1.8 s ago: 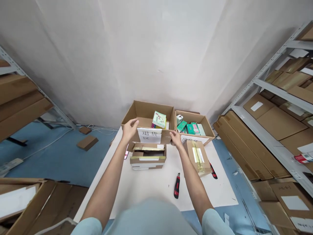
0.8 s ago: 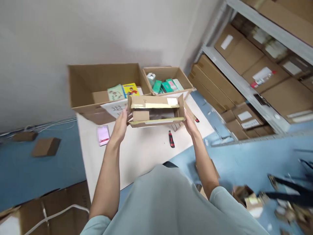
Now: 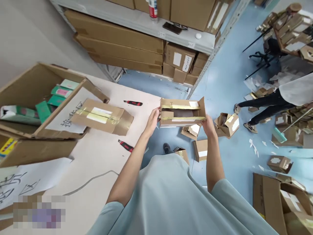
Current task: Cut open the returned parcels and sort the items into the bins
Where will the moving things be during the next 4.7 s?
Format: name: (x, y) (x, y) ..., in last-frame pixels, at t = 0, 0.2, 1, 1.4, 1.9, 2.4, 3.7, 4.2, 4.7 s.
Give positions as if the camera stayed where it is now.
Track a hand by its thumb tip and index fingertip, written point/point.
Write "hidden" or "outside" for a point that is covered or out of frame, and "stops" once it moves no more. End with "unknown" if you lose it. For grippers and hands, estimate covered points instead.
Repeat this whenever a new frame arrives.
opened empty cardboard box: (182, 112) (200, 114) hidden hidden hidden hidden hidden hidden hidden
taped cardboard parcel with white labels: (103, 117) (103, 117) (103, 117) (103, 117) (99, 125) (74, 178) (89, 184) (89, 183) (81, 187)
left hand: (158, 108)/(162, 107) (180, 108)/(181, 108) (141, 126)/(144, 128) (112, 149)/(119, 148) (77, 179)/(81, 173) (79, 204)/(56, 204) (81, 212)/(92, 204) (103, 202)/(98, 202) (61, 222)/(65, 218)

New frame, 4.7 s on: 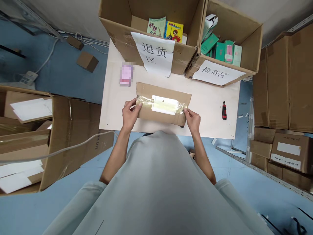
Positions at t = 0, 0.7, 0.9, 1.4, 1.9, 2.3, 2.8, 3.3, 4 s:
taped cardboard parcel with white labels: (163, 104) (166, 103) (172, 103) (169, 104) (152, 106) (150, 106) (164, 114) (164, 110) (157, 109)
left hand: (141, 103)/(139, 99) (152, 111)/(144, 100) (165, 117)/(161, 104) (161, 117)/(155, 103) (131, 108)/(131, 107) (125, 107)/(122, 108) (145, 115)/(140, 115) (145, 108)/(141, 109) (137, 107)/(132, 108)
right hand: (184, 109)/(182, 110) (185, 110)/(185, 109) (194, 111)/(193, 111) (190, 110)/(189, 109) (167, 110)/(166, 107) (154, 109)/(157, 107) (184, 117)/(185, 119) (184, 112)/(184, 116) (182, 116)/(184, 117)

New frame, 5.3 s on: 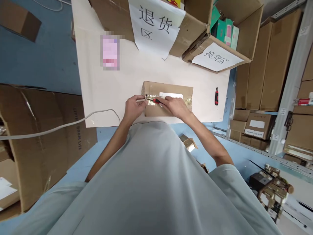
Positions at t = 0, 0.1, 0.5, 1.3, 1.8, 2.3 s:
red and black utility knife: (158, 101) (155, 101) (138, 104) (192, 103) (232, 100) (232, 100)
left hand: (147, 102)/(145, 98) (147, 102)/(145, 98) (147, 102)/(146, 98) (146, 101)/(144, 97) (144, 99)/(143, 97) (152, 99)/(151, 100)
right hand: (160, 104)/(156, 99) (160, 104)/(157, 99) (163, 102)/(157, 98) (183, 103)/(178, 102) (202, 105)/(194, 101) (199, 103)/(191, 99)

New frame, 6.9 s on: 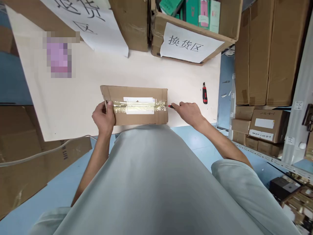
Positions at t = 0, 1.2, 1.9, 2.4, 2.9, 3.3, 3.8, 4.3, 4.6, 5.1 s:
taped cardboard parcel with white labels: (137, 106) (133, 105) (135, 106) (137, 104) (137, 102) (137, 104) (136, 106) (140, 110) stops
red and black utility knife: (172, 106) (168, 106) (172, 116) (170, 110) (171, 107) (170, 107) (162, 104) (168, 110) (171, 111) (169, 110)
left hand: (110, 103)/(111, 106) (162, 102)/(164, 94) (157, 107)/(163, 99) (152, 101)/(161, 87) (152, 98)/(156, 91) (152, 101)/(157, 94) (151, 102)/(157, 95) (154, 108)/(160, 100) stops
right hand: (180, 111)/(173, 107) (169, 115)/(168, 103) (174, 122)/(173, 112) (167, 115)/(172, 104) (164, 111)/(171, 100) (175, 111)/(170, 104) (174, 108)/(165, 103) (181, 112)/(170, 107) (186, 117)/(171, 108) (187, 117)/(169, 108)

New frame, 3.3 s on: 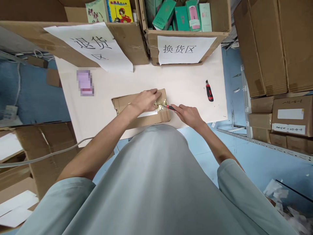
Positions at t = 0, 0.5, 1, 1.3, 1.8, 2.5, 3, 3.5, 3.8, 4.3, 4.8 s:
taped cardboard parcel with white labels: (142, 109) (141, 111) (145, 114) (146, 115) (145, 116) (147, 117) (150, 119) (149, 118) (149, 118) (142, 114) (148, 106)
red and black utility knife: (171, 108) (164, 106) (169, 111) (173, 111) (170, 111) (171, 112) (176, 116) (179, 119) (186, 121) (175, 117) (181, 105)
left hand: (154, 104)/(159, 98) (154, 106)/(159, 99) (157, 111)/(162, 103) (158, 112)/(164, 104) (158, 113)/(164, 104) (159, 113)/(166, 103) (160, 115)/(166, 107) (160, 114)/(165, 108) (161, 114)/(168, 105) (147, 109)/(151, 91) (133, 112)/(119, 82)
right hand: (175, 111)/(171, 105) (174, 108)/(166, 105) (181, 112)/(171, 108) (187, 115)/(172, 109) (188, 115)/(170, 109) (186, 114)/(172, 110) (192, 119)/(176, 114) (194, 124)/(179, 116) (188, 123)/(183, 119) (174, 114)/(174, 117) (178, 111)/(177, 108)

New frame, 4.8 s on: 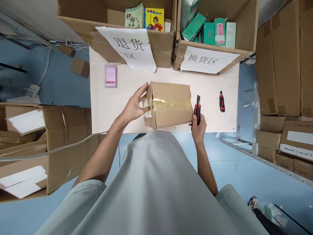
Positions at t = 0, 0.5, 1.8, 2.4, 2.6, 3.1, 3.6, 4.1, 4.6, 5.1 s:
taped cardboard parcel with white labels: (168, 106) (156, 111) (153, 116) (153, 114) (155, 114) (154, 111) (152, 110) stops
red and black utility knife: (197, 110) hidden (134, 126) (180, 114) (181, 112) (176, 111) (185, 117) (178, 119) (176, 119) (176, 116)
left hand: (155, 109)/(148, 81) (141, 113)/(136, 88) (131, 116)/(140, 99) (137, 136)/(136, 116) (140, 137)/(137, 112) (140, 135)/(129, 110) (169, 121)/(173, 107) (170, 117)/(175, 107) stops

